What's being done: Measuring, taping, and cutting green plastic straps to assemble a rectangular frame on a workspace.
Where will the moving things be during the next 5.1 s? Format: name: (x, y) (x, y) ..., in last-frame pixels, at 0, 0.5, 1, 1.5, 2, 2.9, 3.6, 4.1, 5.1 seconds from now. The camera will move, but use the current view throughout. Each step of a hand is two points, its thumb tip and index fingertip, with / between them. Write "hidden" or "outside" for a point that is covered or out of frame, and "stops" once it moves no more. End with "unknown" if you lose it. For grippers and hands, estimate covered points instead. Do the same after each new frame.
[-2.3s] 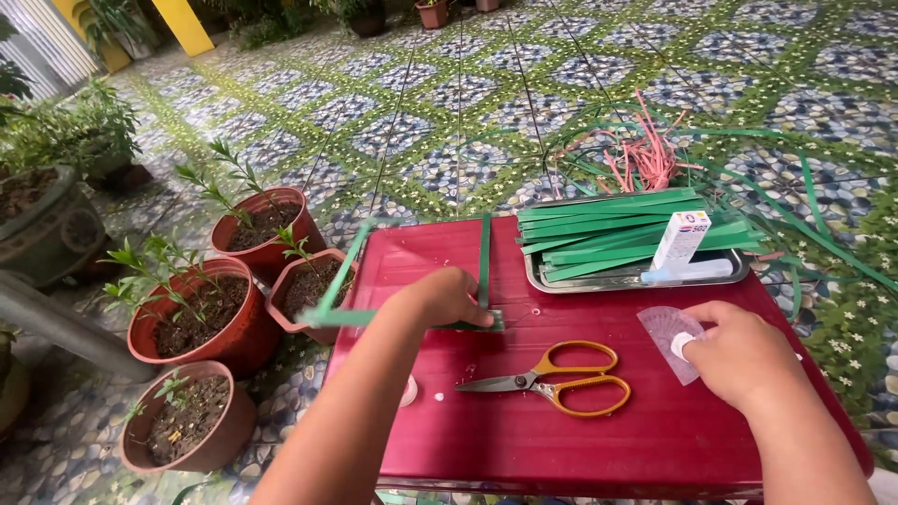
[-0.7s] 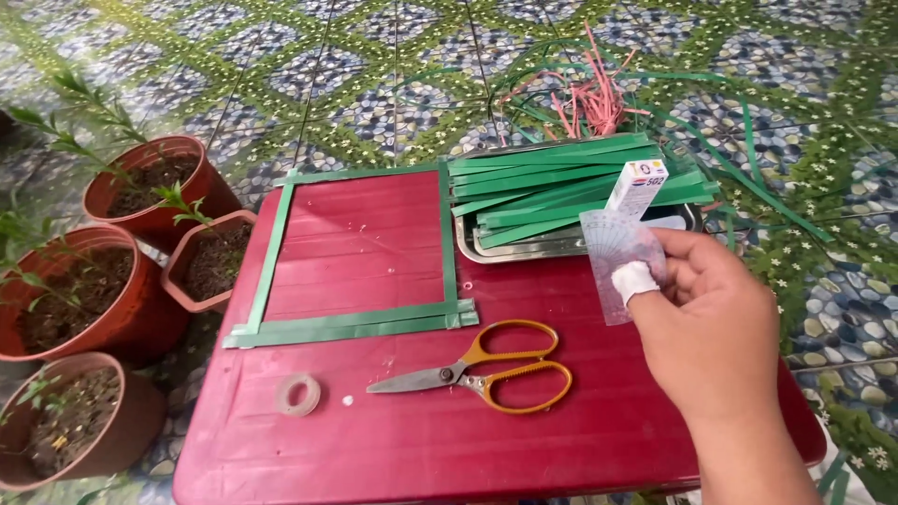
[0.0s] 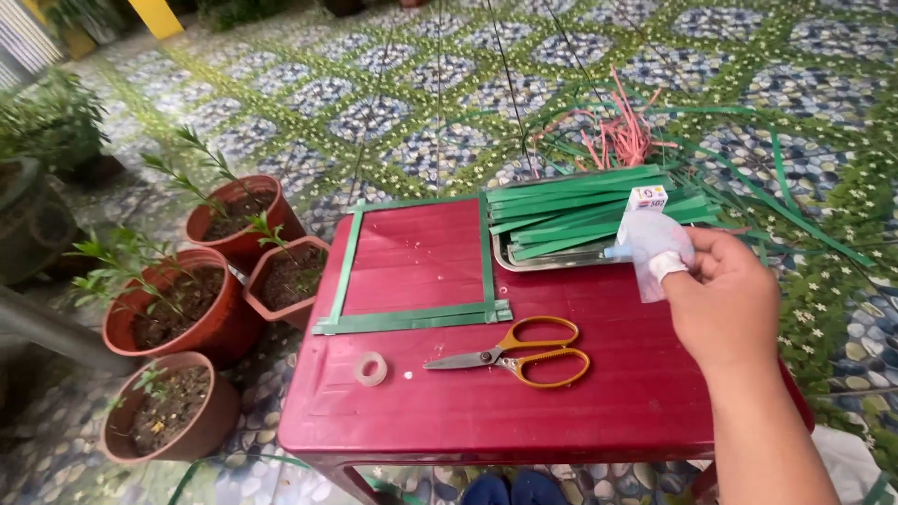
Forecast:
clear plastic protractor: (654, 252) (789, 202) (538, 307) (455, 359) (452, 343) (457, 352) (485, 327) (496, 320) (518, 328)
long green plastic strap: hidden (656, 414) (535, 388) (496, 405) (470, 383) (442, 416) (464, 370) (472, 372) (431, 405)
left hand: (481, 446)/(486, 442) (499, 462)/(507, 451) (559, 497)/(553, 474) (443, 354)/(465, 345) (443, 346)/(459, 345) (419, 339)/(422, 371) (468, 386)/(472, 338) (472, 380)/(491, 367) (465, 424)/(472, 433)
right hand: (663, 262)/(672, 235) (792, 234)/(826, 196) (549, 305)/(533, 296) (467, 353)/(460, 361) (462, 350)/(459, 348) (438, 377)/(433, 356) (471, 349)/(469, 338) (488, 334)/(482, 326) (520, 325)/(512, 331)

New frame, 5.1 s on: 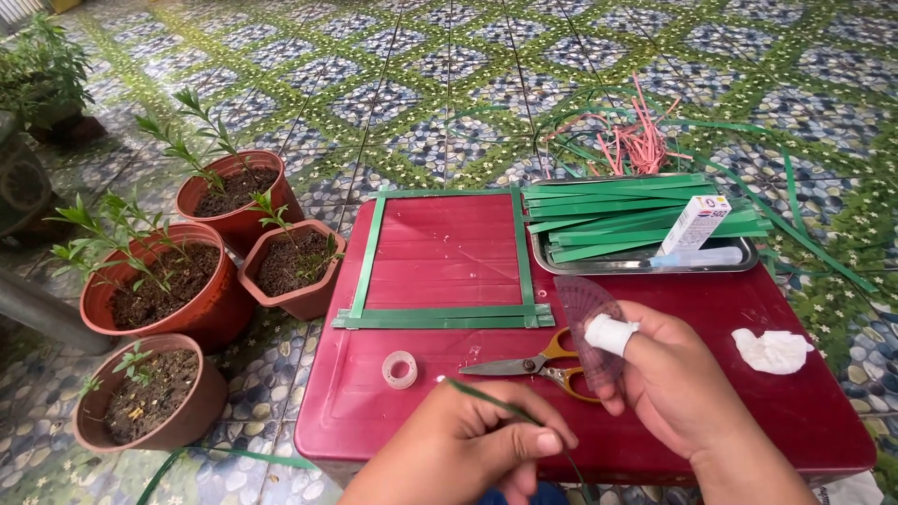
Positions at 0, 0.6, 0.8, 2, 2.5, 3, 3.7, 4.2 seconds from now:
clear plastic protractor: (591, 330) (642, 294) (659, 287) (585, 337) (606, 352) outside outside outside
long green plastic strap: (512, 410) outside (646, 435) (525, 281) (506, 268) (452, 203) outside (132, 256)
right hand: (593, 327)/(583, 333) (639, 295)/(632, 290) (659, 289)/(648, 283) (575, 340)/(572, 348) (595, 360)/(592, 366) outside outside outside

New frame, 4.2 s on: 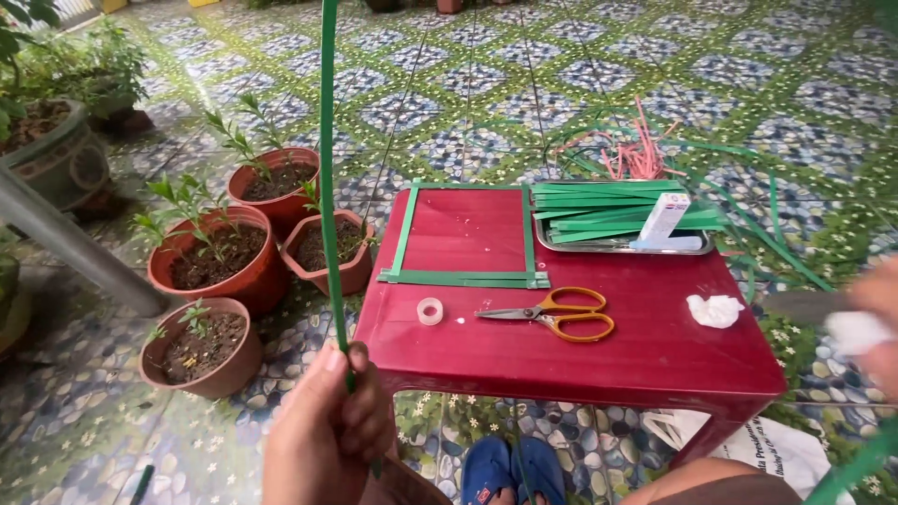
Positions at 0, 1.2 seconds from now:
clear plastic protractor: (807, 306) (615, 261)
long green plastic strap: (327, 182) (512, 194)
left hand: (340, 354)/(363, 367) (515, 250)/(523, 259)
right hand: (845, 339)/(839, 296) (619, 262)/(602, 253)

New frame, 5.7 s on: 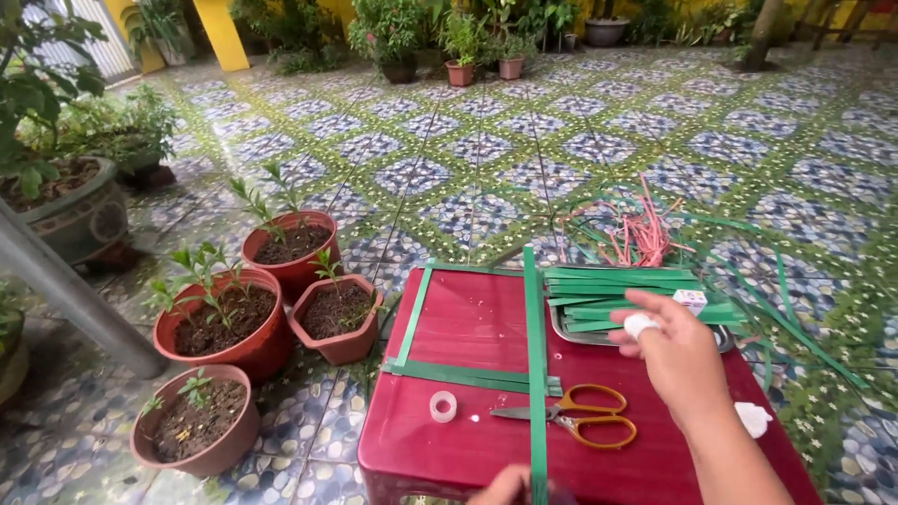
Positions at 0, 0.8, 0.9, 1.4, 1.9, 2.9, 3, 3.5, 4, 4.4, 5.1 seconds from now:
clear plastic protractor: (556, 495) (560, 426) stops
long green plastic strap: (536, 365) (531, 340) (528, 337) (542, 346) stops
left hand: (551, 502)/(553, 478) (551, 417)/(549, 398) (551, 415)/(550, 395) (547, 423)/(549, 388) stops
right hand: (636, 323)/(621, 294) (546, 424)/(537, 404) (548, 426)/(538, 412) (555, 430)/(544, 415) (554, 432)/(540, 408) stops

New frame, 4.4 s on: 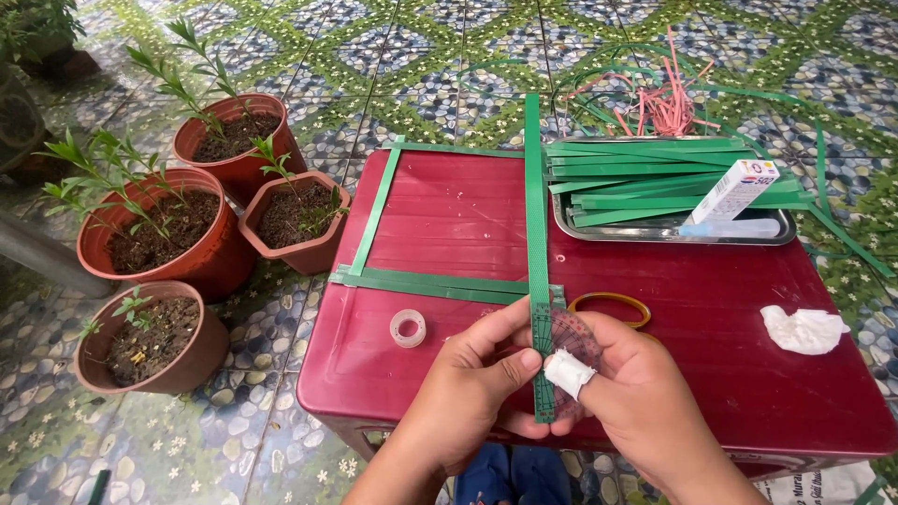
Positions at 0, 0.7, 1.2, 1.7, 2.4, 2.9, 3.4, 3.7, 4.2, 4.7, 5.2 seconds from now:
clear plastic protractor: (567, 358) (566, 358) (567, 357) (566, 358) (569, 371) (567, 372) (570, 370) (561, 376) (547, 384) (542, 381) (591, 356)
long green plastic strap: (537, 245) (537, 247) (537, 245) (538, 246) (552, 248) (549, 250) (550, 250) (541, 253) (521, 256) (520, 255) (507, 260)
left hand: (540, 355)/(546, 299) (539, 356)/(544, 299) (541, 356)/(544, 298) (540, 353)/(546, 297) (550, 355)/(553, 307) (547, 358)/(551, 309) (549, 359)/(553, 312) (529, 354)/(553, 322) (519, 346)/(546, 322) (508, 348)/(538, 330) (499, 340)/(531, 334)
right hand: (543, 363)/(528, 329) (545, 363)/(528, 329) (544, 363)/(529, 330) (544, 363)/(530, 331) (549, 352)/(538, 334) (547, 352)/(536, 334) (549, 353)/(535, 329) (547, 367)/(533, 344) (534, 375)/(523, 348) (523, 381)/(515, 362) (574, 347)/(568, 318)

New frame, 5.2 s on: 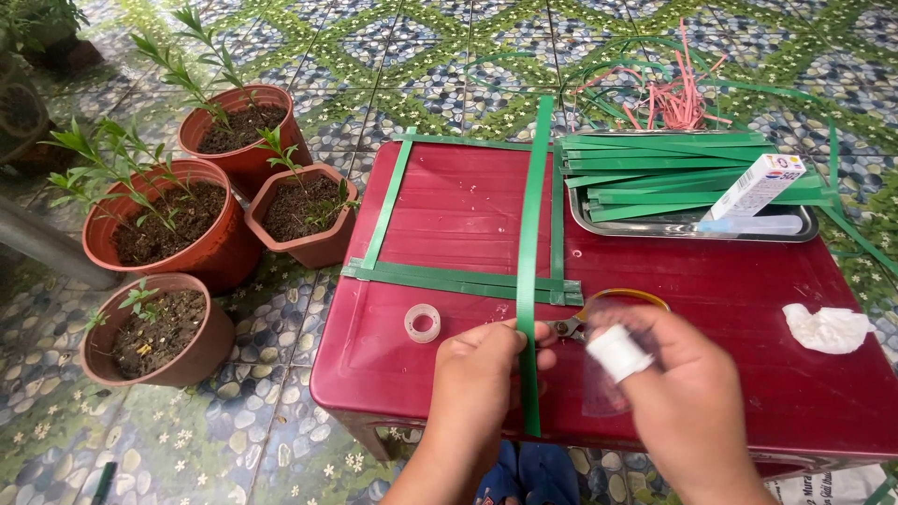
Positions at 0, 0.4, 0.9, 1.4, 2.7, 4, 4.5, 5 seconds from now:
clear plastic protractor: (615, 355) (624, 317) (616, 324) (614, 326) (611, 329) stops
long green plastic strap: (529, 255) (602, 261) (607, 253) (607, 250) (605, 251) (605, 253) (605, 252) (598, 260)
left hand: (521, 338)/(553, 332) (574, 377)/(607, 377) (575, 379)/(606, 378) (574, 382)/(608, 376) (575, 388)/(611, 395) (577, 389)/(610, 401) (576, 391)/(612, 404) (567, 368)/(578, 368)
right hand: (597, 345)/(590, 315) (618, 298)/(617, 278) (610, 300)/(603, 295) (600, 302)/(593, 297) (598, 307)/(596, 292) (597, 308)/(595, 290) (597, 309)/(595, 289) (592, 317)/(592, 298)

